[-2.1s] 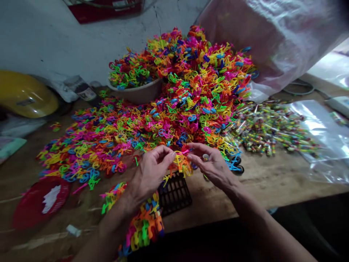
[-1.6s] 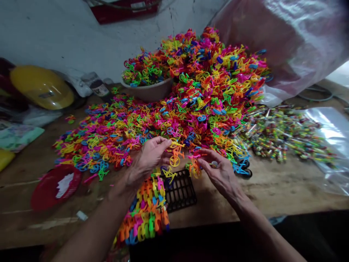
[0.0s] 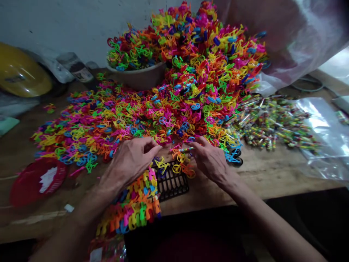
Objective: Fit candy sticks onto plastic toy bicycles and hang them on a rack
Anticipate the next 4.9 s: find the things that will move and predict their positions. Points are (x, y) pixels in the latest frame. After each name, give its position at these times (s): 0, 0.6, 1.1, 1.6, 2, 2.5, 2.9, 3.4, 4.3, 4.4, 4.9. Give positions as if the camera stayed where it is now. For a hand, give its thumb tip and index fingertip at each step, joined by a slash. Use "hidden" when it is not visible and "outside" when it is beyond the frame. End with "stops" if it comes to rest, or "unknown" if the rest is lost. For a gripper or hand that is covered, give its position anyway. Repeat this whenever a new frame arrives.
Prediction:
orange toy bicycle with pink handlebar and red and yellow wheels: (178, 159) (175, 158) (168, 161) (169, 177) (165, 181) (163, 174) (158, 174) (160, 173) (158, 175) stops
left hand: (163, 148)/(158, 154) (152, 174)/(152, 157) (146, 175)/(151, 158) (165, 200)/(158, 169) (161, 198)/(150, 164) (150, 167)/(155, 163) (151, 167)/(156, 163) (151, 167)/(155, 161) stops
right hand: (194, 152)/(189, 149) (187, 162)/(184, 158) (165, 166)/(163, 168) (176, 183)/(173, 177) (173, 183)/(169, 177) (169, 175)/(161, 171) (163, 176)/(157, 174) (165, 176)/(158, 172) (163, 176)/(158, 174) (163, 176)/(158, 174) (167, 179)/(157, 172)

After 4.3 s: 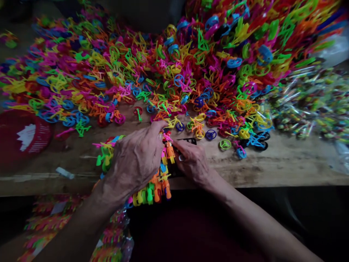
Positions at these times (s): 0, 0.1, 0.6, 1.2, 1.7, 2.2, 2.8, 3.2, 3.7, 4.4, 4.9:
orange toy bicycle with pink handlebar and red and yellow wheels: (170, 148) (171, 149) (169, 149) (191, 183) (173, 182) (174, 184) (180, 188) (173, 183) (173, 182) (168, 187) (168, 187)
left hand: (161, 139)/(167, 125) (161, 139)/(166, 128) (164, 138)/(168, 129) (163, 139)/(166, 137) (160, 138)/(165, 136) (176, 180)/(182, 170) (168, 176)/(187, 147) (164, 175)/(169, 172) (170, 175)/(171, 175) (167, 172)/(172, 167) (170, 170)/(174, 167)
right hand: (174, 151)/(168, 148) (175, 151)/(168, 148) (178, 154)/(167, 145) (194, 185)/(185, 177) (180, 182)/(169, 173) (177, 184)/(172, 171) (189, 175)/(182, 163) (177, 168)/(174, 162) (172, 161)/(173, 163) (210, 139)/(204, 140) (200, 133)/(207, 134)

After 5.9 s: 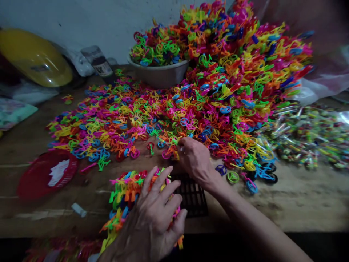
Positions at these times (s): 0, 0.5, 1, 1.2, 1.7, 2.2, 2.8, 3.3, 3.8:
orange toy bicycle with green and pink wheels: hidden (197, 169) (205, 150) (210, 158) (198, 174) (182, 178) (176, 186) stops
orange toy bicycle with yellow handlebar and pink wheels: hidden hidden hidden hidden hidden hidden hidden (129, 153) (133, 144)
left hand: (182, 208)/(185, 203) (176, 174)/(180, 167) (194, 167)/(192, 170) (191, 170)/(187, 154) (182, 165)/(186, 143) (163, 178)/(170, 171) (162, 177)/(170, 162) (132, 146)/(130, 150) (130, 138)/(133, 136)
right hand: (181, 146)/(179, 148) (205, 161)/(204, 165) (197, 169)/(191, 170) (201, 175)/(195, 172) (195, 187)/(200, 193) (187, 189)/(184, 193) (183, 190)/(177, 189) (191, 161)/(188, 164) (206, 161)/(200, 158)

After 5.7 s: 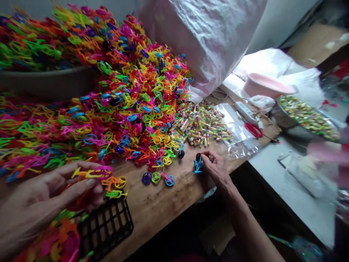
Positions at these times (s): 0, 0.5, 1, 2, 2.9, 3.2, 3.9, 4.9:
blue toy bicycle with black wheels: (198, 164) (183, 149) (182, 156) (176, 156) (116, 43) hidden hidden hidden
orange toy bicycle with yellow handlebar and pink wheels: (93, 177) (100, 179) (109, 181) (104, 188) hidden hidden hidden hidden
right hand: (200, 155)/(198, 158) (179, 151)/(184, 154) (183, 160)/(180, 153) (176, 160)/(179, 153) (119, 59)/(122, 41) (114, 87)/(119, 95) (114, 71)/(111, 72) (87, 153)/(92, 154)

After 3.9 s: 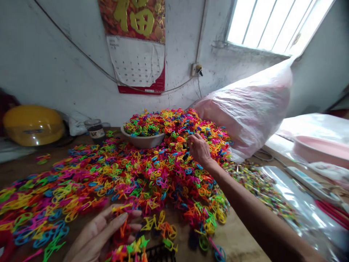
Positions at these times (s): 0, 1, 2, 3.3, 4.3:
orange toy bicycle with green handlebar and red wheels: hidden (163, 190) (167, 204) (158, 251) (151, 259)
right hand: (190, 143)/(186, 142) (181, 194)/(175, 194) (170, 223)/(172, 224) outside outside/(152, 260)

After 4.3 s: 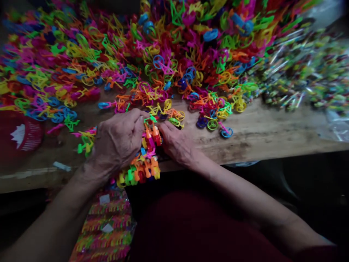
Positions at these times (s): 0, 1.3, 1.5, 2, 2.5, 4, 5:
orange toy bicycle with green handlebar and red wheels: (155, 132) (166, 163) (166, 163) (161, 162) (159, 163) (153, 168) (153, 168)
yellow toy bicycle with purple wheels: (159, 111) (159, 111) (159, 111) (159, 111) (159, 111) hidden (160, 100)
left hand: (144, 120)/(148, 117) (147, 122)/(150, 123) (147, 121)/(152, 120) (167, 170)/(169, 151) (166, 162)/(163, 150) (171, 175)/(166, 146) (161, 84)/(165, 91)
right hand: (164, 135)/(157, 133) (172, 163)/(162, 157) (174, 164)/(164, 160) (166, 166)/(163, 159) (164, 166)/(163, 159) unknown

